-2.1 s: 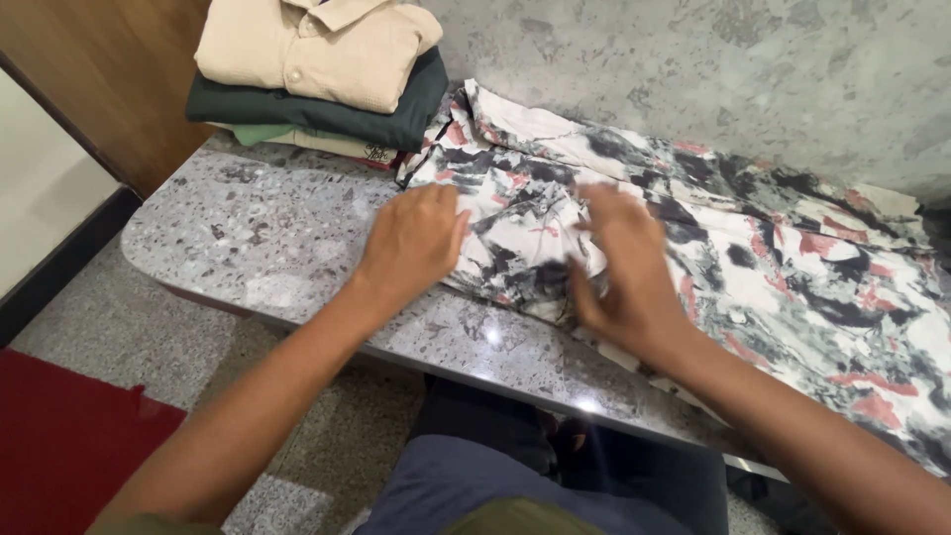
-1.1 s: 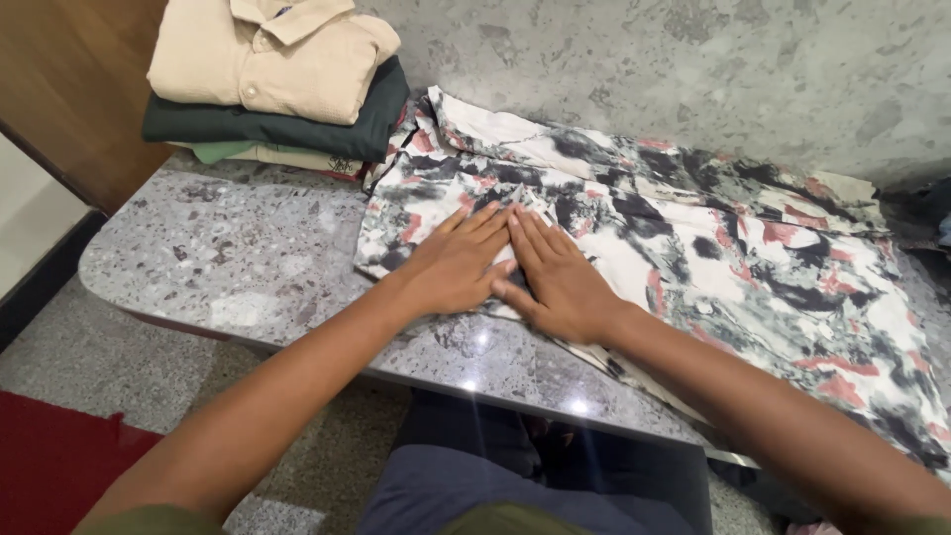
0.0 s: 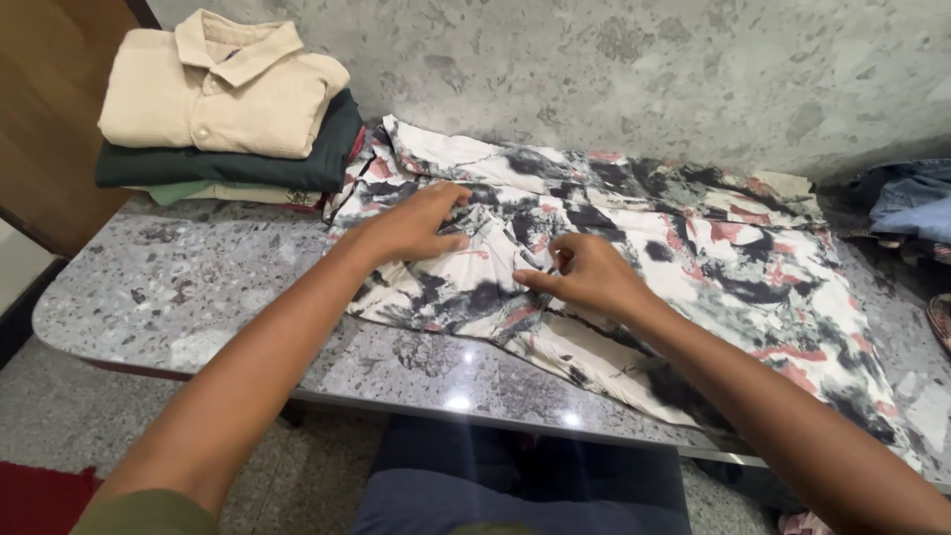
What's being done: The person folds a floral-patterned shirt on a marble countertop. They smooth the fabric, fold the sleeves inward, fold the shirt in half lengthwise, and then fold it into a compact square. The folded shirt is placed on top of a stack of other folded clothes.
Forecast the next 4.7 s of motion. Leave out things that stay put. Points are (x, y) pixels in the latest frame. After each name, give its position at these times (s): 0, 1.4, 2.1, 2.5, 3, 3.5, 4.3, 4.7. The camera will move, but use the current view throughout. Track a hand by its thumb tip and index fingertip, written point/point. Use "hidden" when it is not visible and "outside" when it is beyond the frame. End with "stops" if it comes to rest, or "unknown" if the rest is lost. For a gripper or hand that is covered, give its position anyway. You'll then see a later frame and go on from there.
floral-patterned shirt: (609, 260) (601, 253) (604, 265) (602, 262) (600, 258) (595, 249) (603, 231) (595, 216)
left hand: (464, 236)/(465, 197) (426, 315)/(437, 304) (453, 327)/(453, 265) (467, 360)/(490, 302) (471, 327)/(477, 315) (477, 290)/(476, 277) (450, 211)/(449, 205) (455, 198)/(442, 198)
right hand: (524, 283)/(552, 260) (545, 292)/(526, 265) (531, 360)/(499, 314) (607, 390)/(564, 341) (717, 413)/(632, 353) (792, 340)/(784, 335) (814, 279)/(802, 272) (803, 257)/(798, 250)

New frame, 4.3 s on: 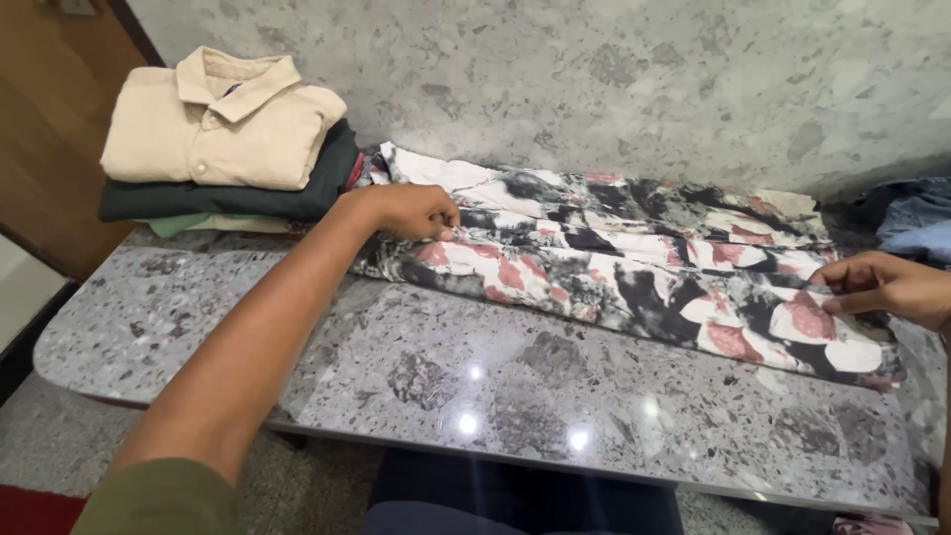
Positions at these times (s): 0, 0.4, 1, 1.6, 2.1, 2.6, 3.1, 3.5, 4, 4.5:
floral-patterned shirt: (602, 260) (594, 245) (585, 239) (580, 235) stops
left hand: (445, 242)/(445, 236) (450, 229)/(438, 229) (459, 235)/(448, 218) (474, 234)/(458, 237) stops
right hand: (823, 307)/(810, 300) (809, 284)/(805, 276) (804, 276)/(807, 255) (834, 241)/(816, 256) (812, 290)/(799, 263) (826, 278)/(824, 267) (813, 306)/(792, 286) (818, 301)/(820, 292) (833, 300)/(834, 281) (848, 292)/(846, 272)

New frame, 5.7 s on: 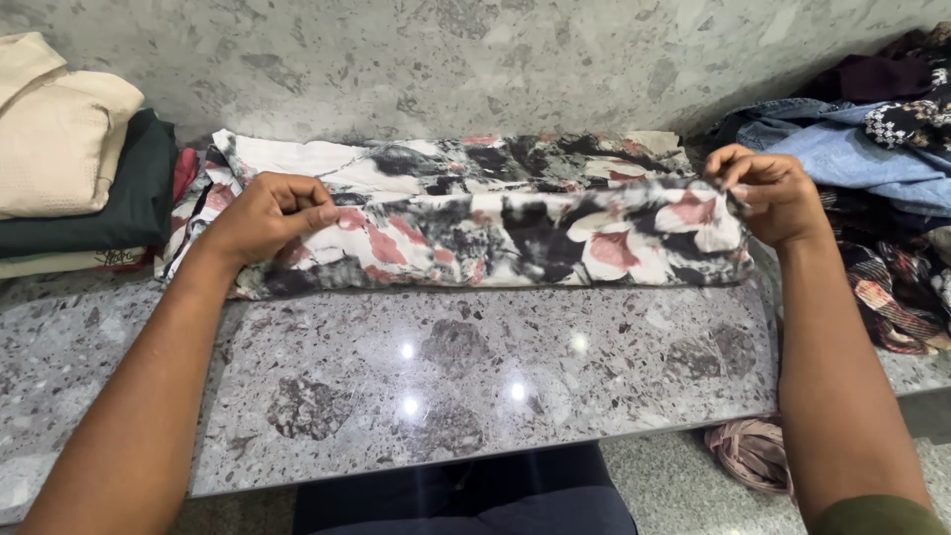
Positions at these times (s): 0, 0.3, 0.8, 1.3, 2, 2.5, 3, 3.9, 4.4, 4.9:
left hand: (339, 215)/(331, 228) (351, 225)/(336, 237) (460, 243)/(451, 206) (348, 236)/(335, 188) (425, 197)/(426, 185) (417, 189)/(418, 176) (398, 175)/(398, 173) (371, 166)/(361, 141) (433, 232)/(444, 197) (450, 209)/(445, 166)
right hand: (733, 193)/(729, 188) (723, 187)/(697, 180) (536, 230)/(533, 175) (660, 213)/(712, 193) (618, 171)/(606, 153) (616, 180)/(608, 163) (623, 169)/(613, 156) (636, 161)/(661, 137) (561, 220)/(557, 178) (456, 192)/(465, 154)

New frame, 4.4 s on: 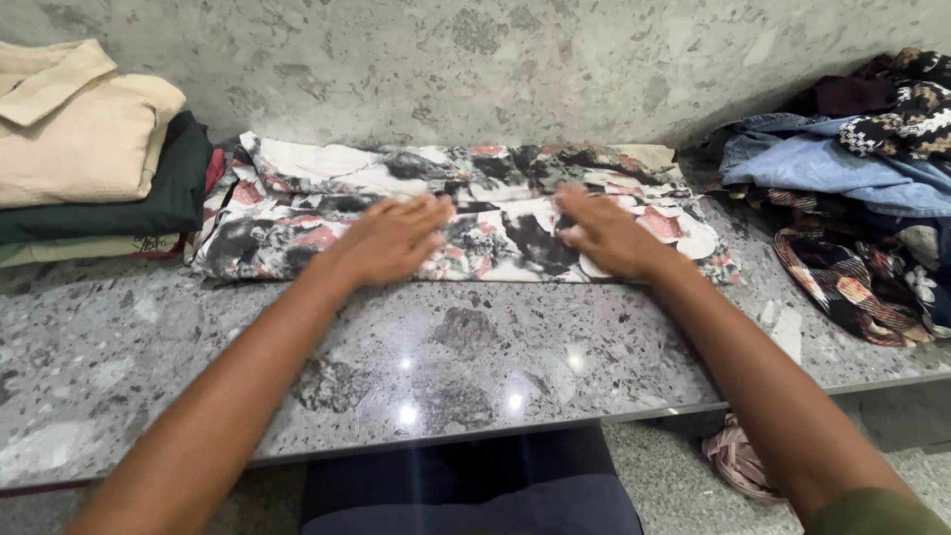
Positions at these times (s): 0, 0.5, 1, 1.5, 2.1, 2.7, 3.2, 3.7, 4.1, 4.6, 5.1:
floral-patterned shirt: (478, 211) (472, 211) (479, 213) (484, 239) (483, 247) (478, 245) (488, 244) (494, 247) (495, 243) (499, 239) (493, 236)
left hand: (444, 237)/(455, 205) (460, 218)/(456, 177) (354, 171)/(342, 146) (402, 206)/(384, 192) (386, 211)/(354, 173) (386, 213)/(352, 176) (435, 188)/(416, 154) (426, 188)/(416, 159) (402, 184)/(384, 163) (445, 212)/(438, 185) (385, 212)/(365, 170)
right hand: (566, 229)/(561, 191) (466, 201)/(475, 167) (582, 170)/(605, 150) (522, 204)/(544, 177) (514, 183)/(535, 186) (504, 188)/(524, 154) (500, 182)/(512, 153) (477, 187)/(499, 155) stops

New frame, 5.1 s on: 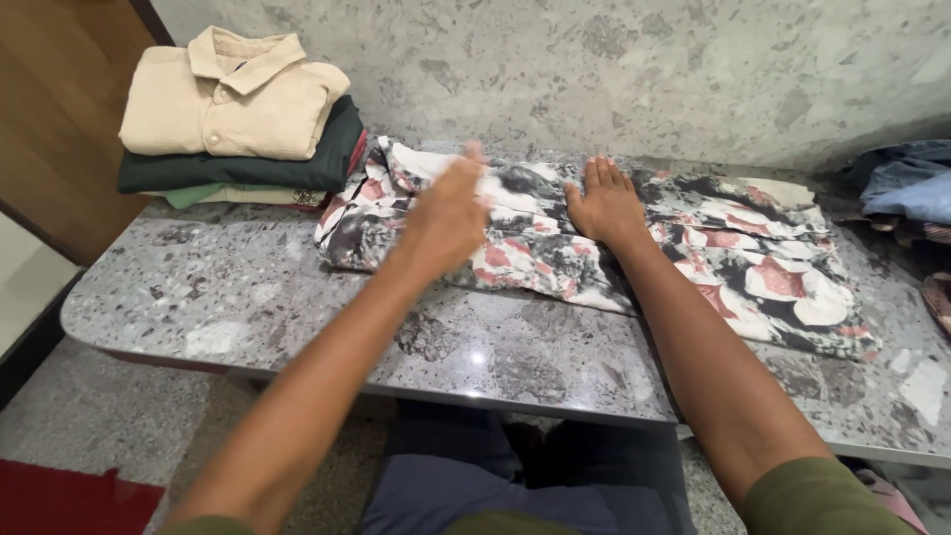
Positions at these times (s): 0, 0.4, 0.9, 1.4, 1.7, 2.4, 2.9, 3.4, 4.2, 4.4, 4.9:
left hand: (476, 202)/(464, 162) (394, 197)/(388, 179) (426, 170)/(406, 144) (558, 194)/(557, 164) (552, 192)/(552, 161) (553, 185)/(551, 155) (552, 185)/(552, 154) (550, 185)/(550, 155) (555, 188)/(552, 158) (566, 187)/(566, 153) (638, 210)/(635, 191)
right hand: (569, 185)/(595, 157) (568, 184)/(593, 156) (569, 186)/(596, 158) (568, 189)/(592, 160) (568, 185)/(585, 157) (610, 184)/(624, 163) (741, 211)/(768, 190) (607, 176)/(624, 153) (689, 204)/(720, 176) (692, 207)/(726, 172) (754, 220)/(777, 195)

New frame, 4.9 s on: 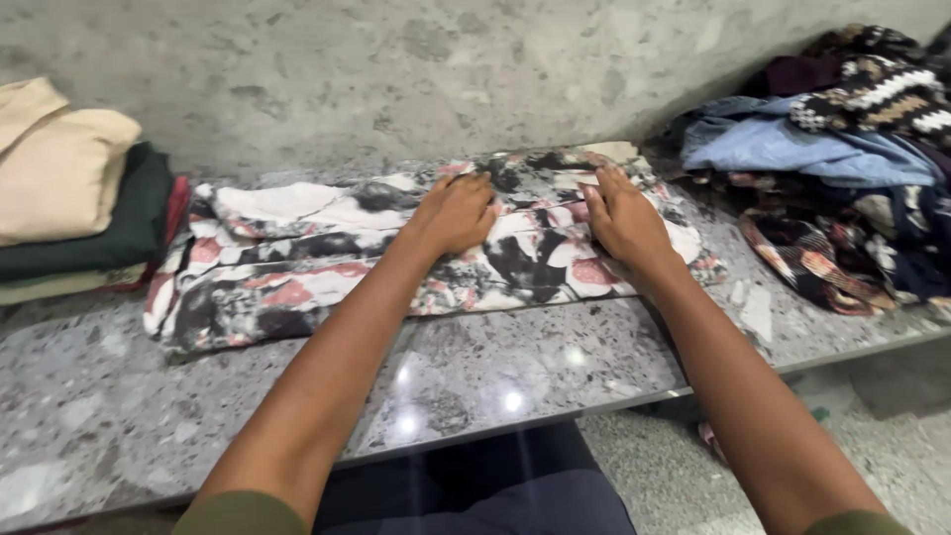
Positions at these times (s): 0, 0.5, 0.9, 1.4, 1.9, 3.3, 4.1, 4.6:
floral-patterned shirt: (453, 245) (442, 254) (447, 250) (451, 256) (449, 243) (397, 253) (391, 247) (355, 238)
left hand: (494, 205)/(487, 187) (595, 163)/(600, 159) (612, 163)/(617, 133) (633, 169)/(639, 144) (633, 151)/(641, 135) (410, 179)/(442, 178) (407, 181)/(439, 179) (271, 140)/(313, 141)
right hand: (591, 194)/(605, 167) (710, 253)/(743, 273) (688, 262)/(718, 272) (692, 270)/(717, 270) (693, 228)/(725, 203) (443, 285)/(446, 253) (435, 244)/(441, 243) (270, 202)/(287, 209)

